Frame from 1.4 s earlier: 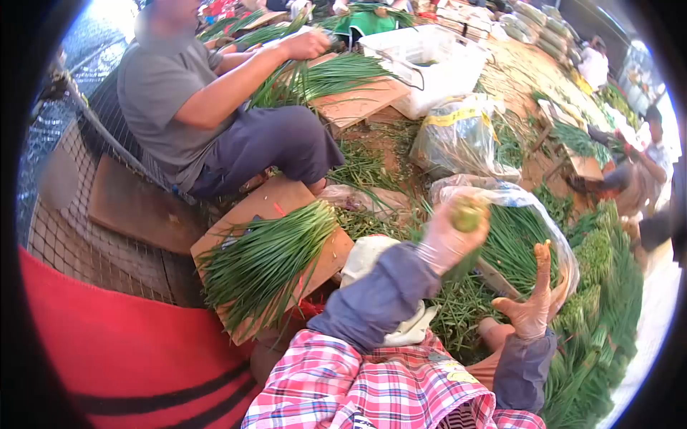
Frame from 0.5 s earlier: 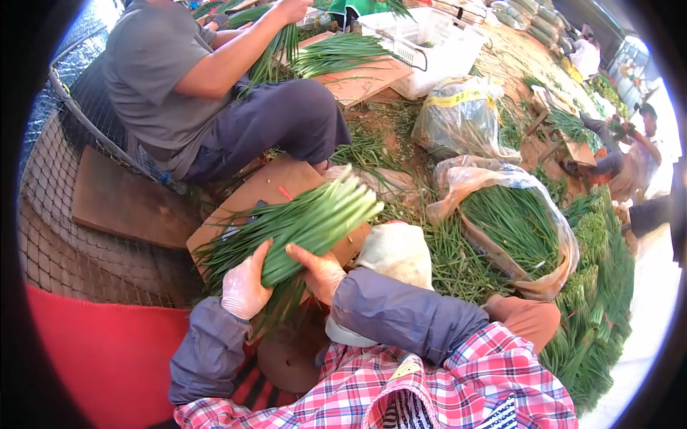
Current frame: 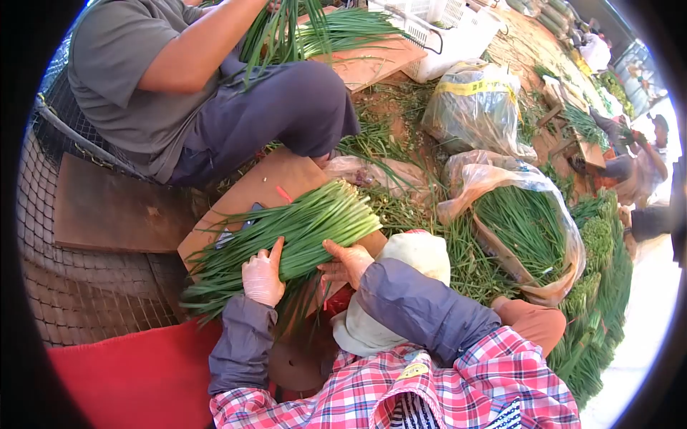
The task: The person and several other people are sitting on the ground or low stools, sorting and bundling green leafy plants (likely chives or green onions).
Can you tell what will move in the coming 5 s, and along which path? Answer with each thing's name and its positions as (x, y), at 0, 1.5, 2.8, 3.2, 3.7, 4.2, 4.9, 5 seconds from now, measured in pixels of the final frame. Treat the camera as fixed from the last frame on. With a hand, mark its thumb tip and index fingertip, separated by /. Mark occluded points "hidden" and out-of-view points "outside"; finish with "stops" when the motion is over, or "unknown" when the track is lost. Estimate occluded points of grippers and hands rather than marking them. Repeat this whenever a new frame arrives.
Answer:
left hand: (278, 280)/(278, 240) (318, 258)/(307, 214) (327, 257)/(314, 216) (327, 250)/(314, 209) (344, 268)/(319, 219) (348, 254)/(314, 215) (354, 258)/(321, 225) (368, 242)/(339, 209)
right hand: (324, 242)/(323, 246) (347, 266)/(342, 262) (348, 169)/(352, 165) (471, 295)/(473, 294) (552, 251)/(560, 238) (539, 279)/(556, 251) (541, 278)/(553, 253) (547, 272)/(558, 251)

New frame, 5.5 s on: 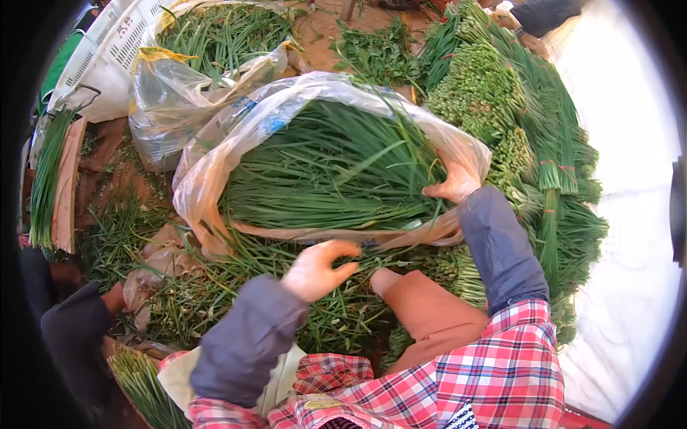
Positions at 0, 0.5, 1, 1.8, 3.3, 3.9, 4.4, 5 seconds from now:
bunch of untrimmed green chives: (360, 166) (350, 178) (363, 142) (333, 211) (138, 370) (149, 296) (255, 331) outside
left hand: (355, 267)/(353, 244) (386, 263)/(394, 237) (373, 241)/(375, 233) (329, 216)/(352, 203) (148, 400)/(140, 339) (255, 372)/(230, 331) (289, 362)/(303, 336) outside
right hand: (428, 194)/(435, 148) (409, 223)/(414, 164) (421, 164)/(427, 123) (415, 229)/(407, 204) (420, 184)/(411, 185) (329, 386)/(307, 262) (266, 388)/(250, 354) outside

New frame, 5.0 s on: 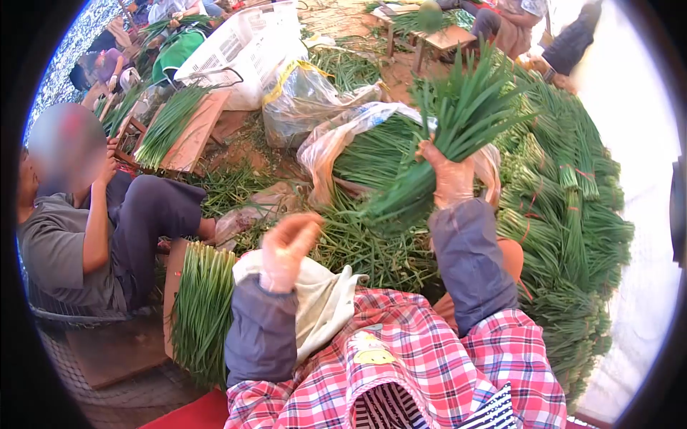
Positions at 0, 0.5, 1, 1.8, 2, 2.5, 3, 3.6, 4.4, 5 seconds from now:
bunch of untrimmed green chives: (440, 150) (359, 258) (331, 231) (312, 276) (295, 270) (304, 281) (298, 292) (296, 283) (299, 277) (287, 273)
left hand: (322, 233)/(325, 218) (344, 246)/(374, 237) (341, 286)/(346, 265) (301, 339)/(297, 314) (288, 334)/(282, 309) (284, 340)/(284, 311) (281, 339)/(270, 311) (284, 339)/(279, 311) (291, 333)/(287, 314) (284, 335)/(281, 315)
right hand: (421, 144)/(430, 137) (359, 292)/(344, 280) (350, 251)/(334, 240) (427, 171)/(419, 178) (378, 202)/(374, 187) (350, 207)/(351, 203) (330, 266)/(324, 248) (346, 239)/(350, 220) (354, 176)/(343, 184) (353, 234)/(357, 216)

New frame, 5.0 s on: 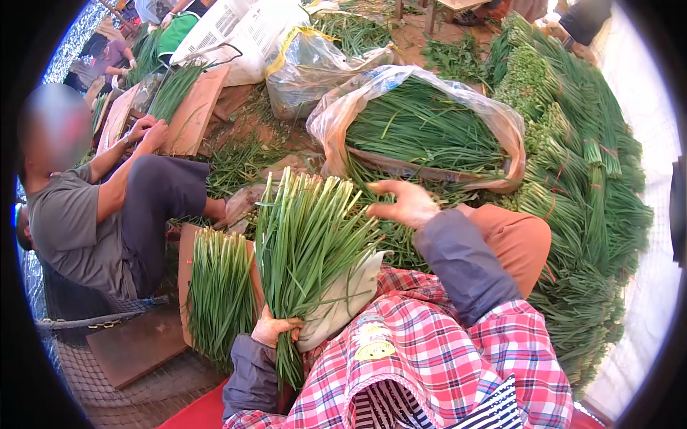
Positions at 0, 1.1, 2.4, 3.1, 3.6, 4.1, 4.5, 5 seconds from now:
bunch of untrimmed green chives: (301, 257) (310, 264) (308, 264) (310, 274) (310, 263) (318, 260) (308, 264) (309, 267)
left hand: (299, 325)/(296, 302) (313, 312)/(297, 288) (281, 320)/(274, 279) (288, 322)/(283, 279) (297, 319)/(273, 277) (299, 316)/(272, 277) (299, 320)/(269, 279) (287, 322)/(267, 290)
right hand: (370, 214)/(374, 192) (331, 234)/(338, 199) (442, 148)/(438, 149) (315, 275)/(320, 268) (335, 258)/(346, 244) (312, 360)/(310, 353) (328, 319)/(319, 322) (432, 196)/(425, 199)

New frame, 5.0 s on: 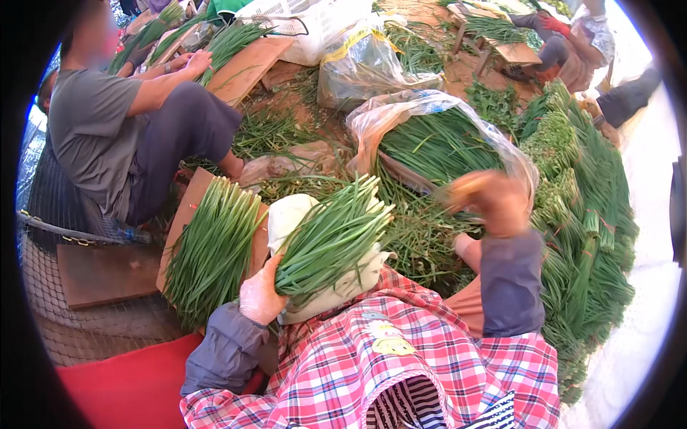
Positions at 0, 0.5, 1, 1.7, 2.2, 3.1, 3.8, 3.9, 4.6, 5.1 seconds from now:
bunch of untrimmed green chives: (327, 242) (328, 256) (332, 258) (332, 277) (335, 270) (329, 280) (327, 280) (329, 279) (326, 283) (332, 277)
left hand: (286, 292)/(278, 253) (281, 306)/(282, 265) (281, 301)/(285, 262) (275, 295)/(296, 267) (271, 295)/(295, 270) (263, 306)/(286, 280) (263, 306)/(286, 279) (265, 305)/(290, 277) (271, 293)/(304, 266) (275, 306)/(289, 267)
right hand: (481, 196)/(471, 199) (362, 223)/(367, 228) (409, 213)/(417, 189) (359, 240)/(356, 222) (379, 235)/(375, 214) (392, 242)/(394, 233) (410, 238)/(413, 229) (385, 254)/(386, 240) (346, 263)/(345, 257) (380, 229)/(380, 224)

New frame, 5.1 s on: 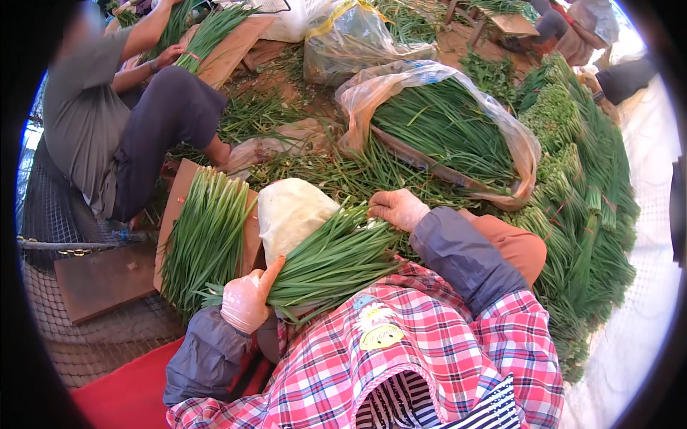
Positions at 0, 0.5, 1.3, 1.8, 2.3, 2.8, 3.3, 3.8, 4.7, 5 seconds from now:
bunch of untrimmed green chives: (325, 265) (313, 248) (315, 256) (315, 248) (314, 259) (317, 256) (309, 233) (307, 232) stops
left hand: (268, 299)/(279, 258) (278, 306)/(280, 268) (290, 307)/(289, 279) (287, 308)/(287, 280) (283, 306)/(284, 278) (284, 305)/(286, 276) (286, 303)/(291, 293) (303, 302)/(300, 285) (289, 294)/(296, 291) (289, 296)/(296, 292)
right hand: (374, 210)/(373, 204) (369, 205)/(365, 196) (337, 218)/(351, 189) (404, 175)/(406, 167) (346, 226)/(335, 212) (351, 190)/(350, 180) (384, 196)/(381, 194) (349, 202)/(347, 205) (366, 182)/(367, 155) (404, 167)/(404, 164)

